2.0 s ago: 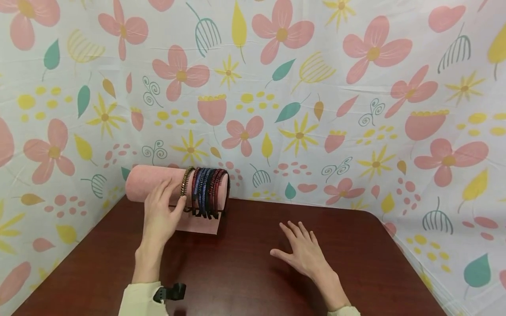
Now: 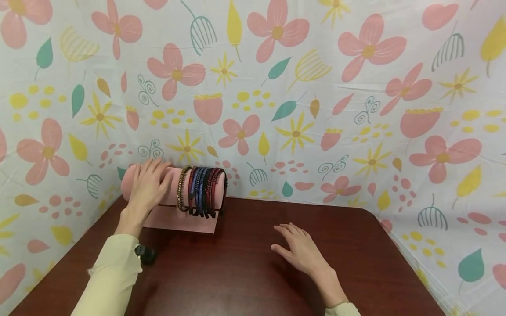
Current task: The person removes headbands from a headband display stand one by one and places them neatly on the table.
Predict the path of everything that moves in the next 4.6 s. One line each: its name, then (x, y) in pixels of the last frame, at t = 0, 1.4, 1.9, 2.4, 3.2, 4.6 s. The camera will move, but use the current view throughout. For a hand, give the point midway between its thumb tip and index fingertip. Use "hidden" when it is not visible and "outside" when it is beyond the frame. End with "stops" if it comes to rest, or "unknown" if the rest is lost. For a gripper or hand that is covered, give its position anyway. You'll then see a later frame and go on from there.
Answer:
red beaded headband: (216, 190) (216, 190) (216, 190) (216, 190) (214, 188) (227, 183)
right hand: (282, 237) (267, 215) (250, 201) (233, 189) (220, 186) (228, 192)

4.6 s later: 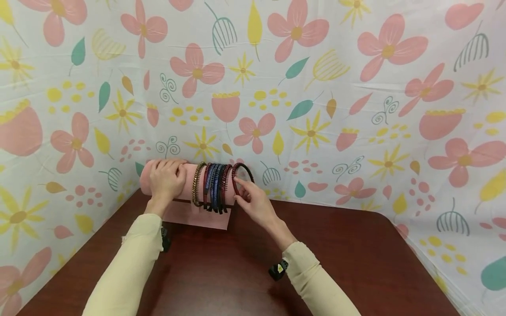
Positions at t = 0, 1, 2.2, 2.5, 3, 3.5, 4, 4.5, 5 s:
red beaded headband: (242, 180) (257, 197) (254, 219) stops
right hand: (243, 188) (252, 204) (244, 220) (243, 221) (242, 224) (247, 215) (240, 215) (232, 215) (235, 215)

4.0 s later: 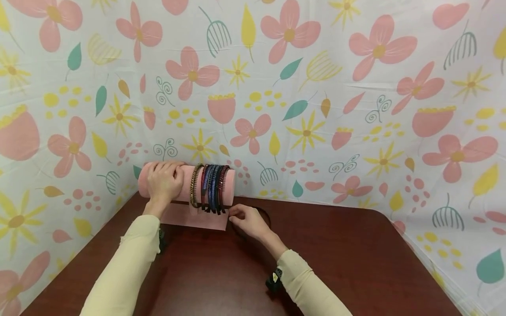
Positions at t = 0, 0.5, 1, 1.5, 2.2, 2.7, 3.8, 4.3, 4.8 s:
dark brown beaded headband: (223, 187) (223, 187) (223, 188) (235, 188) (257, 190) (270, 197) (284, 213) (289, 219) (291, 224)
right hand: (238, 215) (230, 216) (233, 216) (240, 215) (260, 215) (274, 220) (291, 233) (294, 236) (292, 240)

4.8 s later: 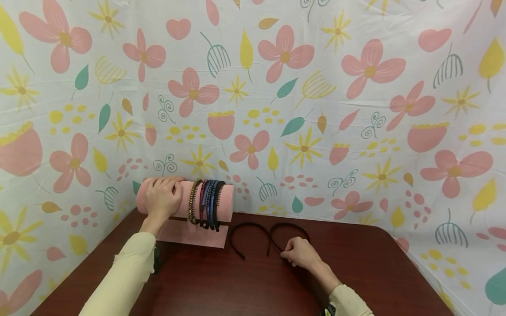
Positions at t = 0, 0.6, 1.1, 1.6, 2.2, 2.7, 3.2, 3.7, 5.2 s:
black beaded headband: (217, 204) (217, 204) (217, 204) (217, 204) (217, 204) (217, 204) (217, 204) (216, 203) (239, 197)
right hand: (292, 256) (291, 258) (290, 255) (280, 244) (254, 229) (236, 226) (227, 230) (225, 228) (251, 221)

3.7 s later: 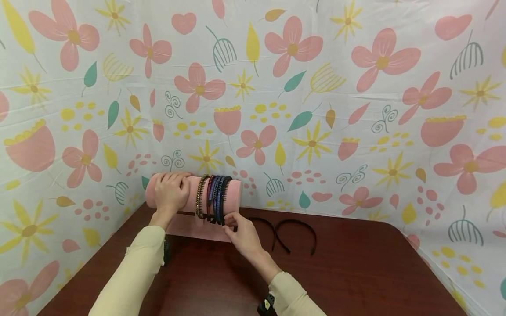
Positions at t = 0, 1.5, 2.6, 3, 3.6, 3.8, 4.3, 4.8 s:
black beaded headband: (223, 199) (246, 194) (305, 202) (318, 209) (331, 220) (334, 225) (339, 233) (338, 242)
right hand: (232, 223) (257, 217) (308, 224) (320, 230) (333, 241) (336, 243) (339, 247) (336, 253)

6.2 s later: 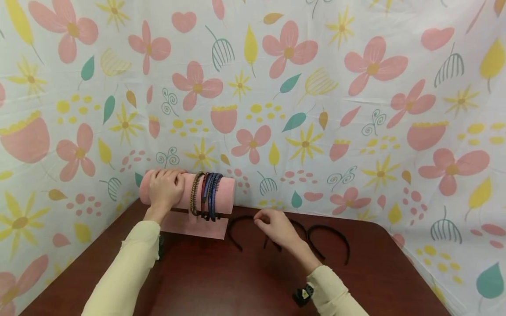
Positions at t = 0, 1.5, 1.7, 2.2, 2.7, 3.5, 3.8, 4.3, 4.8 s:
blue beaded headband: (214, 196) (214, 196) (214, 196) (214, 196) (217, 194) (243, 190) (254, 192) (278, 196) (299, 203)
right hand: (263, 222) (225, 217) (224, 217) (222, 216) (229, 212) (248, 211) (259, 212) (284, 214) (305, 219)

